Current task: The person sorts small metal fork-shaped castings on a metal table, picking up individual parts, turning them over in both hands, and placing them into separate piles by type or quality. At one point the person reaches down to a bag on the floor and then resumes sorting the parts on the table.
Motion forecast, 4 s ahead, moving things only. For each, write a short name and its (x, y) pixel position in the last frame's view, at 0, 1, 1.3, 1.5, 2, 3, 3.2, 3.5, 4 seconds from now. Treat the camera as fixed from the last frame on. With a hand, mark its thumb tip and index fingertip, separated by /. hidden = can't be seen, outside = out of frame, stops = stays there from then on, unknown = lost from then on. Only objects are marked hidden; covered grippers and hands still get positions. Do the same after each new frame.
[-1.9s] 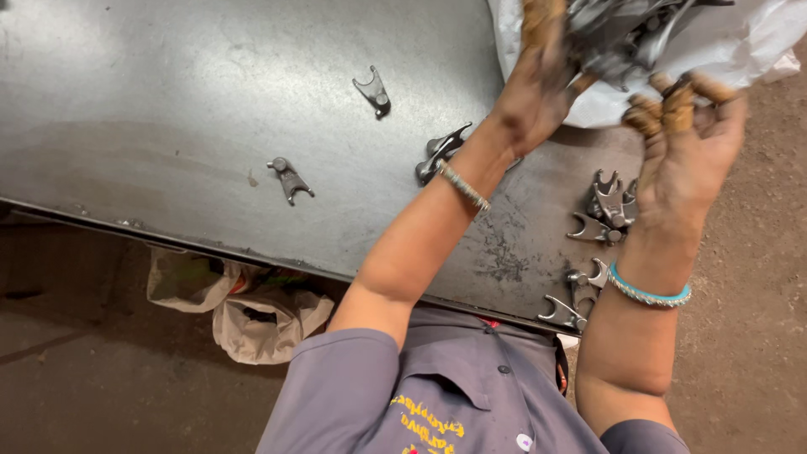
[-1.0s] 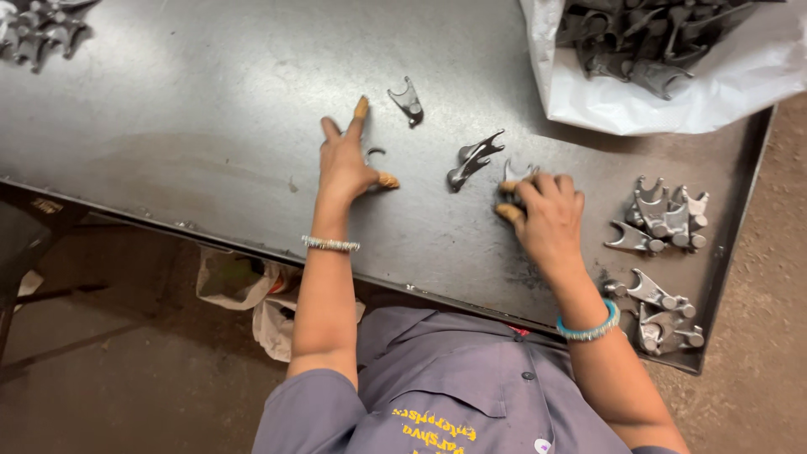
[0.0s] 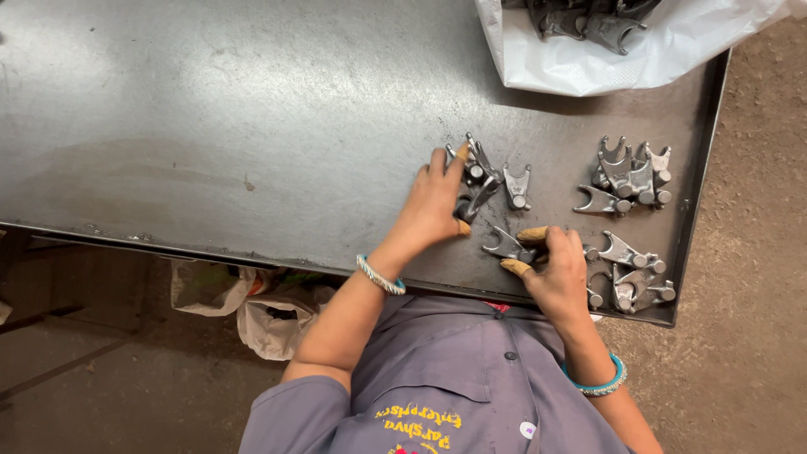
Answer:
silver metal fork casting: (467, 164) (480, 153) stops
dark metal fork casting: (480, 156) (497, 160) stops
dark metal fork casting: (479, 199) (493, 202) (493, 202) (493, 202) (493, 202) (522, 223) (514, 216) (513, 221) (527, 225)
grey metal fork casting: (508, 245) (514, 241) (507, 240) (507, 239) (429, 217) hidden hidden hidden hidden
dark metal fork casting: hidden (223, 184) (223, 184) (223, 184) (223, 184) (223, 184) (223, 184) (249, 160) (386, 145)
silver metal fork casting: hidden (304, 146) (304, 146) (304, 146) (304, 146) (304, 146) (304, 146) (304, 146) (390, 128)
dark metal fork casting: hidden (362, 131) (362, 131) (362, 131) (362, 131) (362, 131) (362, 131) (362, 131) (396, 117)
left hand: (465, 233)/(465, 144) (489, 238)/(495, 224) (482, 232)/(486, 222) (482, 232)/(488, 223) (407, 216)/(407, 206) (186, 324)/(174, 334) (199, 239)/(156, 235) (295, 183)/(228, 119) (392, 179)/(404, 111)
right hand: (507, 262)/(526, 236) (542, 244)/(526, 243) (535, 243)/(521, 243) (535, 243)/(521, 243) (503, 250)/(514, 228) (506, 236)/(517, 227) (500, 235)/(510, 226) (507, 242)/(530, 219) (528, 250)/(557, 218)

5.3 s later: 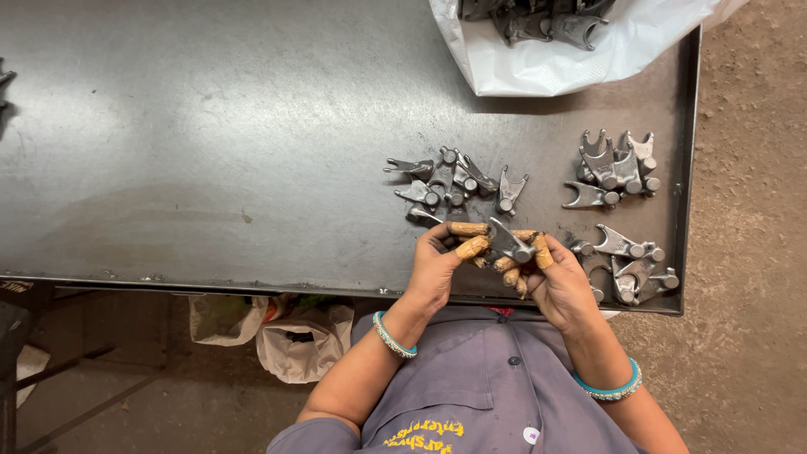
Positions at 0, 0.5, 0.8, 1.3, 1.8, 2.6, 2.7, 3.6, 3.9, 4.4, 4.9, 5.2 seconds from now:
dark metal fork casting: (507, 241) (494, 251) (497, 248) (455, 259) (406, 236) (444, 236) (445, 239) (467, 272) (466, 273) hidden hidden hidden
silver metal fork casting: (509, 190) (509, 190) (509, 190) (509, 190) (510, 215) (536, 231) (535, 231) (446, 263) (443, 261) (446, 283) (424, 287) (394, 288)
silver metal fork casting: hidden hidden hidden hidden hidden hidden hidden (508, 216) (514, 233) (520, 241) (451, 257) (422, 253)
left hand: (478, 243)/(476, 228) (471, 242)/(471, 221) (473, 242)/(473, 221) (443, 222)/(471, 217) (434, 239)/(401, 202) (470, 233)/(440, 211) (469, 236)/(448, 216) (433, 247)/(468, 243) (431, 244)/(464, 240) (462, 261)/(472, 245) (445, 256)/(444, 261) (413, 251)/(410, 260)
right hand: (541, 243)/(517, 238) (509, 268)/(529, 235) (508, 270)/(530, 237) (492, 266)/(491, 249) (494, 238)/(516, 220) (570, 240)/(554, 230) (569, 240)/(550, 230) (521, 239)/(524, 224) (516, 255)/(536, 227) (526, 254)/(540, 238) (474, 269)/(481, 243) (509, 201)/(497, 185)

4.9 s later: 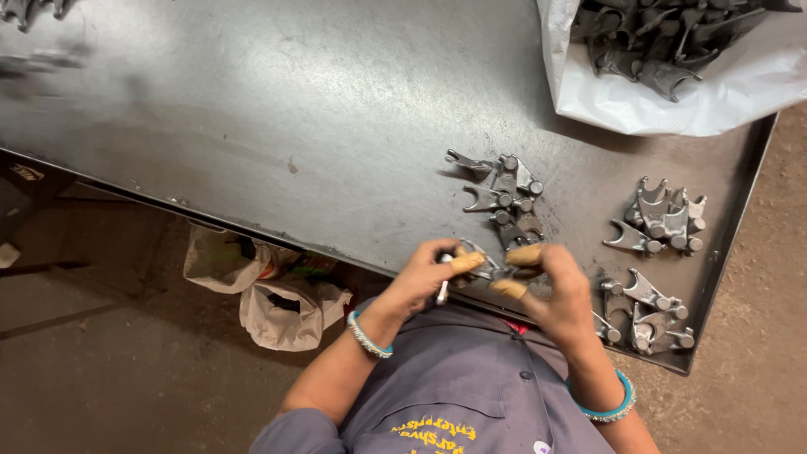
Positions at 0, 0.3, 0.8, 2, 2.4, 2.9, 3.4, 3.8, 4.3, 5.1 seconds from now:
silver metal fork casting: (444, 285) (415, 278) (440, 272) (476, 266) (477, 244) (484, 237) hidden hidden hidden hidden
silver metal fork casting: (482, 262) (452, 251) (479, 247) (495, 255) (523, 233) (532, 228) hidden hidden hidden hidden
grey metal fork casting: hidden (526, 225) (542, 272) (553, 260) (580, 262) (582, 261) (573, 271) (553, 260) (508, 268) (412, 222)
left hand: (474, 260)/(471, 265) (444, 247)/(438, 255) (470, 251)/(465, 254) (495, 231)/(516, 239) (474, 198)/(526, 192) (476, 179)/(540, 181) unknown
right hand: (504, 279)/(520, 256) (553, 223)/(547, 205) (544, 277)/(563, 245) (575, 276)/(574, 252) (599, 281)/(602, 257) (601, 280)/(605, 257) (590, 293)/(594, 268) (572, 276)/(575, 254) (508, 289)/(512, 251) (519, 258)/(529, 219)

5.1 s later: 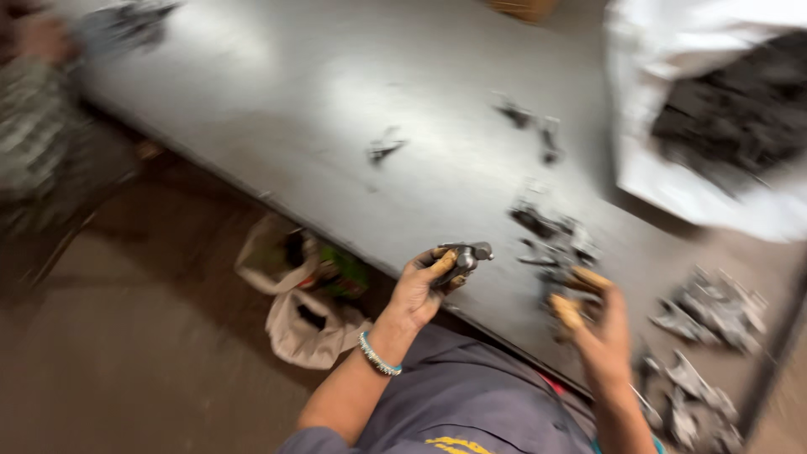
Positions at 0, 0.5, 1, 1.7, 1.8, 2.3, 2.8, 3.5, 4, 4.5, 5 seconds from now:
silver metal fork casting: (581, 242) (581, 242) (581, 242) (581, 242) (581, 242) (581, 242) (581, 242) (600, 274) (595, 294) (598, 318) (582, 322)
grey metal fork casting: (464, 256) (359, 220) hidden hidden hidden hidden hidden hidden hidden hidden hidden
silver metal fork casting: (385, 146) (385, 146) (385, 146) (402, 131) (430, 119) (527, 133) (545, 214) hidden hidden hidden hidden
dark metal fork casting: (512, 112) (512, 112) (512, 112) (512, 112) (512, 112) (540, 137) (551, 214) hidden hidden hidden hidden
dark metal fork casting: (550, 139) (550, 139) (550, 139) (550, 139) (550, 139) (560, 146) (583, 209) (604, 203) stops
left hand: (446, 257)/(448, 253) (343, 220)/(346, 214) outside (413, 178)/(408, 96) (437, 168)/(440, 75) (511, 187)/(556, 132) (531, 248)/(549, 205) (514, 281)/(525, 218) (529, 281)/(535, 218) (570, 301)/(579, 272) (556, 302)/(562, 293)
right hand: (565, 311)/(581, 276) (591, 307)/(598, 269) (600, 286)/(608, 262) (575, 283)/(594, 265) (567, 282)/(588, 258) (563, 266)/(579, 251) (577, 288)/(611, 259) (593, 303)/(624, 275) (607, 316)/(640, 303) (604, 341)/(644, 332) (606, 345)/(634, 321)

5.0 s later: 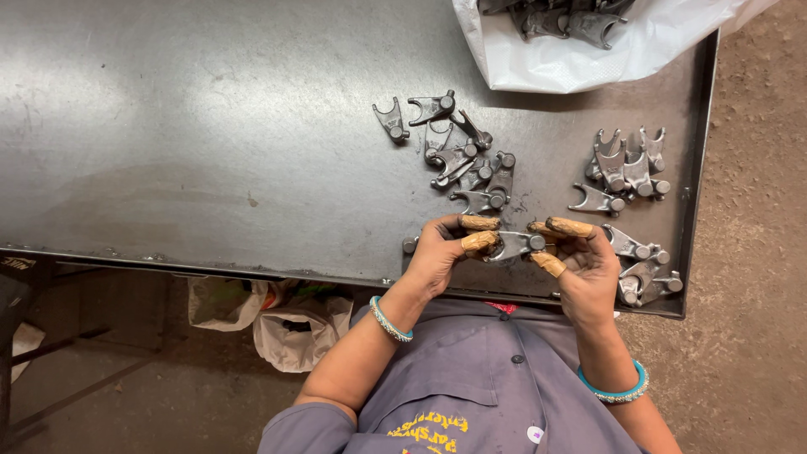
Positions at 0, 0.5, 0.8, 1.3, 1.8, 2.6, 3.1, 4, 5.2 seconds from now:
silver metal fork casting: (513, 245) (520, 246) (515, 237) (507, 240) (394, 225) (450, 224) (443, 236) hidden hidden
grey metal fork casting: (479, 201) (479, 201) (479, 201) (479, 201) (479, 201) (518, 224) (492, 243) (350, 285) hidden
dark metal fork casting: hidden hidden hidden hidden (474, 225) (474, 225) (474, 225) (437, 246) (424, 249)
left hand: (484, 236)/(488, 222) (481, 233)/(482, 228) (481, 231)/(484, 227) (477, 226)/(481, 223) (420, 240)/(409, 210) (457, 236)/(441, 208) (469, 238)/(473, 230) (339, 276)/(333, 277) (247, 305)/(253, 311)
right hand: (542, 255)/(557, 223) (546, 243)/(528, 234) (541, 249)/(528, 236) (563, 243)/(529, 234) (502, 223)/(507, 190) (525, 238)/(557, 210) (515, 250)/(510, 234) (469, 243)/(474, 213) (445, 253)/(451, 229)

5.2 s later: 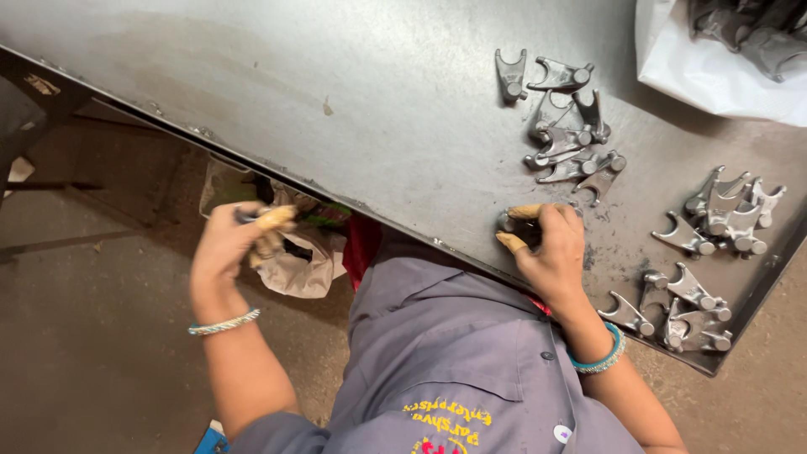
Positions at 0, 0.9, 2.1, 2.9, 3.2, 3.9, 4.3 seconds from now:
dark metal fork casting: (522, 230) (571, 241) (533, 216) (527, 234) (532, 233) (635, 198) outside
grey metal fork casting: hidden hidden (596, 228) (588, 227) (587, 226) (611, 219) hidden
left hand: (281, 217)/(284, 225) (541, 208)/(556, 224) (536, 214)/(541, 201) (530, 219)/(536, 215) (530, 222)/(538, 215) (603, 149)/(632, 167) (774, 19)/outside
right hand: (503, 237)/(522, 215) (582, 253)/(591, 224) (629, 241)/(616, 230) (626, 241)/(611, 233) (623, 242)/(612, 234) (633, 237)/(649, 222) (629, 212)/(641, 196)

